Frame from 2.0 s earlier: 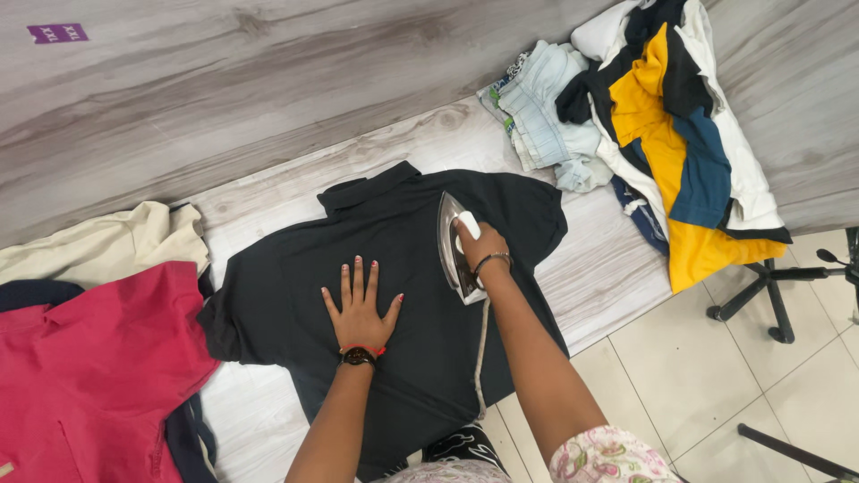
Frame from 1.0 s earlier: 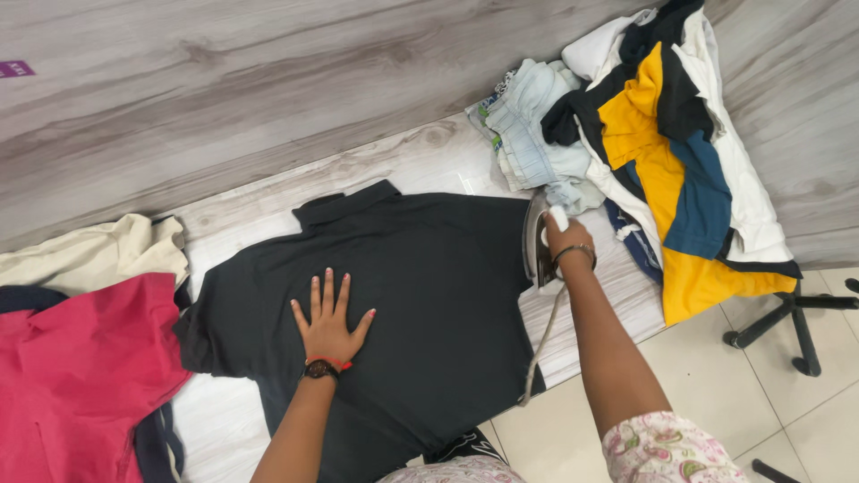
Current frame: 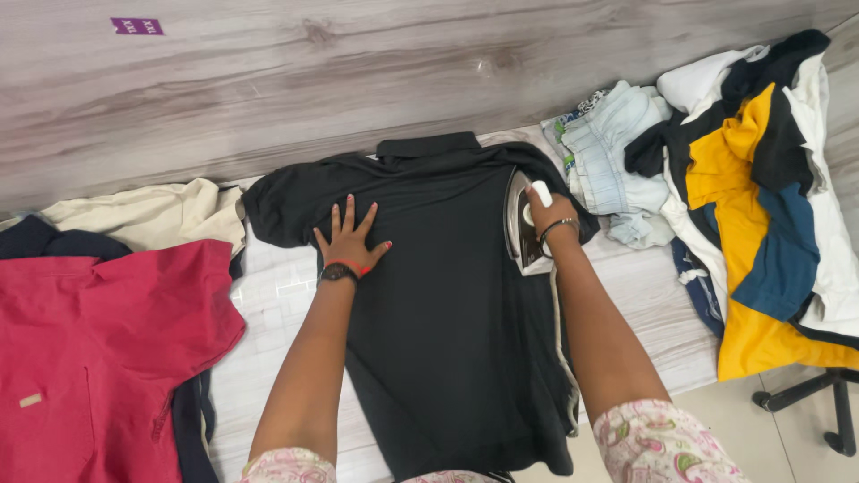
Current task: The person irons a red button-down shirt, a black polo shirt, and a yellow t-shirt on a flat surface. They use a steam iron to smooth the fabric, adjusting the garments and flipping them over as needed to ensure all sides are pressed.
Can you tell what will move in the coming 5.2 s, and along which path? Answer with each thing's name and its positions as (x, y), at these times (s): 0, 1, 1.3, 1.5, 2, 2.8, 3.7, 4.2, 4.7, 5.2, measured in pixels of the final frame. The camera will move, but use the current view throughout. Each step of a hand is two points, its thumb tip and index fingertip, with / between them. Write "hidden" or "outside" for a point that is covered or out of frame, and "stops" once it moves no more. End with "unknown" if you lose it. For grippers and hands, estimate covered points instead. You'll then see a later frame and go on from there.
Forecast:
steam iron: (528, 223) (502, 337) (568, 326) (573, 314) (437, 333) (559, 358) (519, 287) (396, 316) (460, 296) (535, 297)
black polo shirt: (443, 293) (426, 296) (426, 296) (426, 296) (426, 296) (426, 296) (455, 247) stops
left hand: (391, 244)/(374, 205) (378, 322)/(366, 289) (368, 335)/(350, 298) (385, 374)/(349, 315) (377, 420)/(346, 332) (383, 376)/(355, 320) (397, 329)/(384, 290) (373, 371)/(350, 320) (349, 361)/(338, 348) (357, 367)/(345, 336)
right hand: (527, 187)/(539, 209) (499, 317)/(511, 329) (580, 298)/(587, 321) (548, 292)/(576, 298) (432, 316)/(452, 318) (559, 332)/(576, 341) (516, 292)/(530, 277) (387, 309)/(406, 294) (453, 280)/(473, 283) (535, 278)/(548, 290)

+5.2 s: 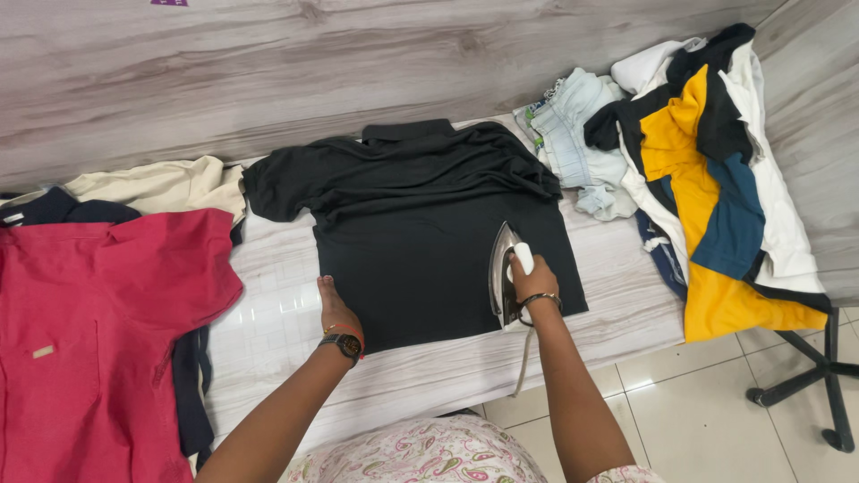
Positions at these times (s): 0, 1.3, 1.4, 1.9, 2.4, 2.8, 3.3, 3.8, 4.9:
steam iron: (511, 275) (481, 287) (498, 291) (544, 302) (562, 330) (591, 332) (448, 307) (575, 343) (428, 288)
black polo shirt: (432, 233) (430, 255) (430, 255) (425, 260) (425, 260) (425, 260) (424, 272) stops
left hand: (342, 344)/(332, 316) (420, 347)/(392, 264) (418, 347)/(390, 264) (416, 351)/(392, 265) (416, 348)/(395, 263) (411, 387)/(399, 294) (401, 332)/(365, 274) (390, 341)/(348, 285) (373, 340)/(359, 290)
right hand: (509, 256)/(524, 269) (476, 267)/(491, 270) (494, 271)/(509, 278) (546, 278)/(558, 294) (563, 308)/(577, 322) (584, 309)/(606, 318) (440, 291)/(462, 284) (572, 320)/(588, 339) (420, 273)/(439, 277)

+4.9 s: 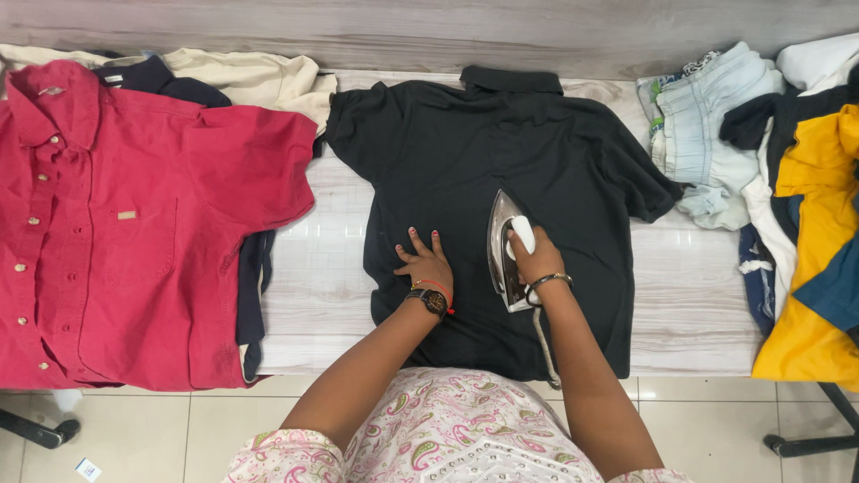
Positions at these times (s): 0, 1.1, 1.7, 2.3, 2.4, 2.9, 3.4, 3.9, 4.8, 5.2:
steam iron: (511, 250) (549, 278) (571, 297) (614, 310) (626, 308) (519, 248) (520, 232) (546, 218) (603, 285) (677, 276)
black polo shirt: (499, 221) (499, 221) (499, 221) (499, 221) (499, 221) (499, 221) (499, 221) (499, 221) (499, 221) (467, 241)
left hand: (434, 285)/(433, 232) (429, 292)/(434, 236) (445, 325)/(437, 242) (443, 332)/(437, 250) (440, 344)/(438, 265) (487, 289)/(477, 206) (484, 297)/(471, 210) (485, 296)/(472, 211) (488, 296)/(472, 212) (431, 297)/(408, 221)
right hand: (509, 232)/(523, 242) (553, 255)/(561, 270) (574, 278)/(575, 291) (620, 290)/(620, 309) (632, 287)/(630, 308) (514, 233)/(528, 227) (518, 212)/(532, 221) (544, 200)/(555, 218) (605, 267)/(621, 282) (723, 271)/(697, 277)

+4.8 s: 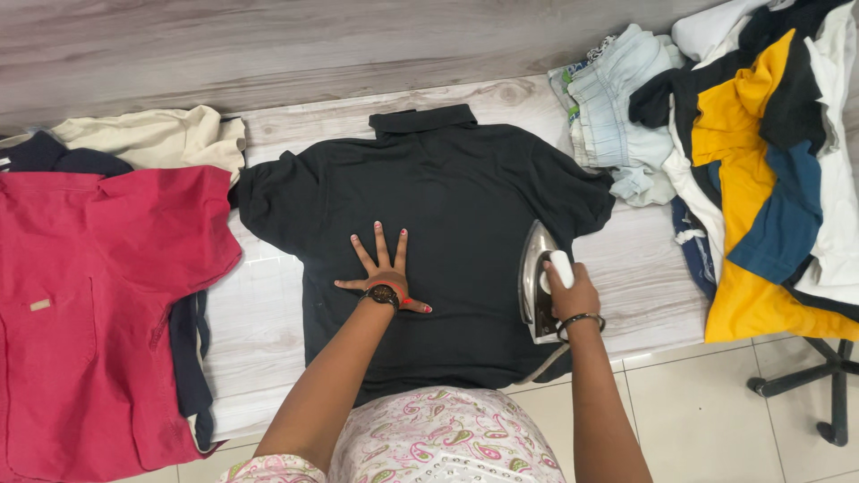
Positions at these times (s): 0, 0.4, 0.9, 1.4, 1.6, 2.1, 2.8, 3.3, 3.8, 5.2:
steam iron: (545, 282) (618, 258) (623, 264) stops
black polo shirt: (429, 247) (401, 262) (399, 258) (393, 252) (392, 256) (352, 285) (404, 334) (103, 475) (62, 459) (82, 283)
left hand: (434, 314)/(404, 231) (376, 326)/(340, 252) (491, 265)/(486, 222) (493, 264)/(475, 258) (473, 242)/(476, 247) (378, 307)/(350, 310) (306, 349)/(347, 341) outside unknown
right hand: (545, 264)/(565, 274) (661, 245)/(639, 255) (649, 255)/(649, 258) (617, 328)/(641, 317) (506, 341)/(535, 307) (456, 401)/(454, 386) (518, 232)/(504, 220) (351, 414)/(364, 394) (268, 289)/(267, 287) (180, 329)/(166, 287)

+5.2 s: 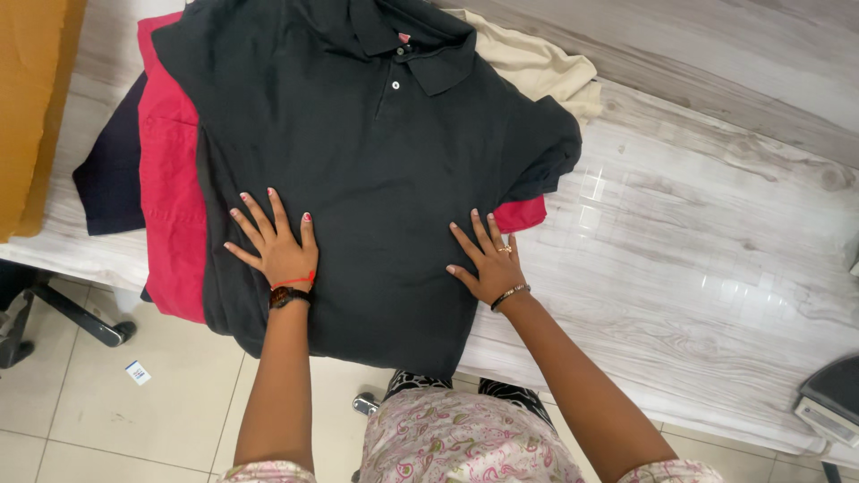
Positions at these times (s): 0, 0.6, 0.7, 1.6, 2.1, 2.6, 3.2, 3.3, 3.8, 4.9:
black polo shirt: (360, 181) (341, 170) stops
yellow printed t-shirt: outside outside outside outside outside outside (744, 294) (769, 289) (804, 343) outside
left hand: (307, 214)/(268, 187) (545, 297)/(536, 254) (576, 314)/(570, 271) (628, 341)/(647, 290) (633, 341)/(654, 289) (678, 337)/(664, 299) (763, 353)/(768, 336) (773, 369)/(784, 354) outside (661, 439)/(670, 407)
right hand: (446, 269)/(451, 226) (596, 292)/(613, 260) (622, 309)/(636, 281) outside outside unknown

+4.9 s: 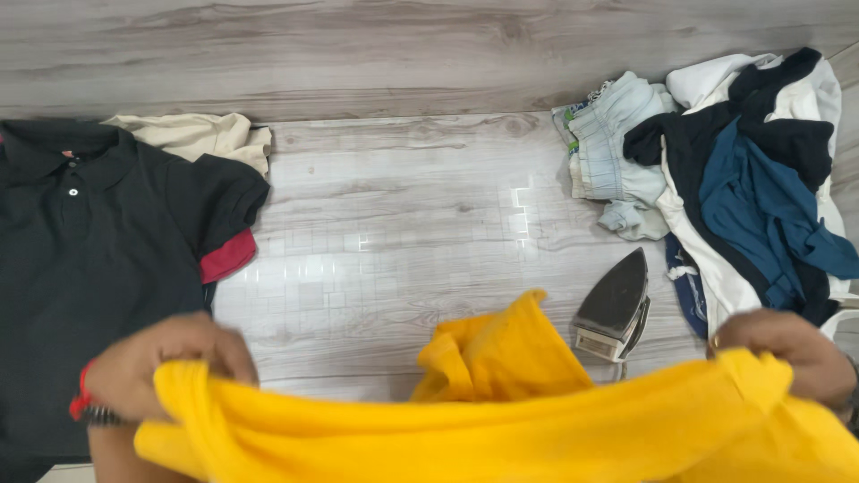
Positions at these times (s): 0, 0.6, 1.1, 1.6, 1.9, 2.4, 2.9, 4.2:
yellow printed t-shirt: (483, 416) (424, 243) (427, 243) (433, 241) (431, 242) (429, 252) (430, 271) (400, 276)
left hand: (220, 398)/(260, 366) (405, 302)/(374, 272) (402, 324)/(402, 317) (388, 278)/(412, 279) (382, 272)/(396, 296) (368, 328)/(381, 337) (336, 336)/(316, 314) (243, 237)/(212, 228)
right hand: (725, 360)/(704, 353) (484, 284)/(501, 248) (498, 334)/(523, 299) (503, 332)/(522, 297) (503, 331)/(522, 293) (505, 334)/(523, 295) (505, 299)/(519, 276) (588, 172)/(600, 166)

